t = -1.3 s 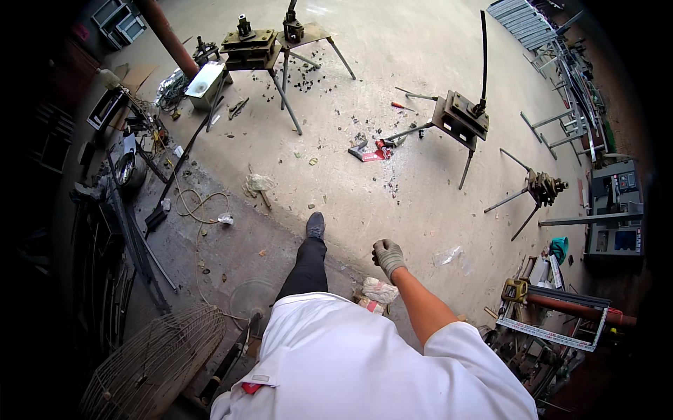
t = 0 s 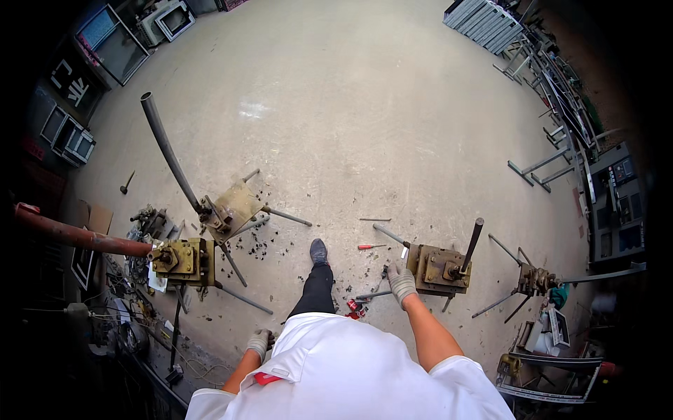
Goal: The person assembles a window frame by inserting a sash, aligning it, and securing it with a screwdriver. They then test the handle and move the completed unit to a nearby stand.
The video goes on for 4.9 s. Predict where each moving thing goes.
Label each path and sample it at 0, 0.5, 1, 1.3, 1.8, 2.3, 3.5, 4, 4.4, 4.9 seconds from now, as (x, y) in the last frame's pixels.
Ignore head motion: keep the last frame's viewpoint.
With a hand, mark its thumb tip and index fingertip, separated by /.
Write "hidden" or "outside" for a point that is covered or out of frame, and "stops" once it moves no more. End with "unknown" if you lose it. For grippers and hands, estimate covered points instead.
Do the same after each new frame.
left hand: (268, 330)/(270, 332) (262, 143)/(266, 148) (249, 185)/(254, 191) (251, 155)/(255, 159) (185, 120)/(191, 123) (174, 144)/(178, 144) (96, 170)/(98, 169) (87, 177)/(86, 176) (59, 199)/(60, 197) (63, 198)/(63, 196)
right hand: (391, 265)/(390, 273) (384, 171)/(380, 180) (344, 89)/(344, 95) (299, 63)/(300, 67) (265, 58)/(268, 59) (191, 72)/(192, 73) (113, 115)/(114, 115) (74, 149)/(75, 149) (72, 150)/(73, 150) (59, 174)/(60, 174)

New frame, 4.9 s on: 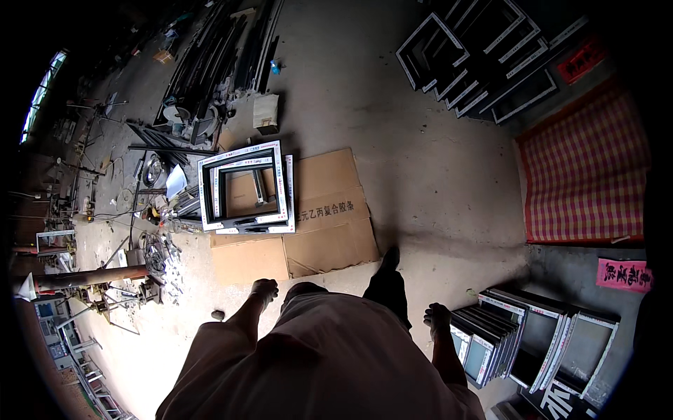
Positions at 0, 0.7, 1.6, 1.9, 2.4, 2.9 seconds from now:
left hand: (275, 282)/(277, 286) (320, 224)/(323, 228) (276, 127)/(277, 130) (242, 86)/(245, 92) (230, 89)/(229, 97) (212, 110)/(215, 116)
right hand: (432, 304)/(430, 305) (432, 176)/(432, 178) (310, 61)/(315, 62) (284, 46)/(289, 46) (265, 51)/(271, 53) (233, 60)/(237, 61)

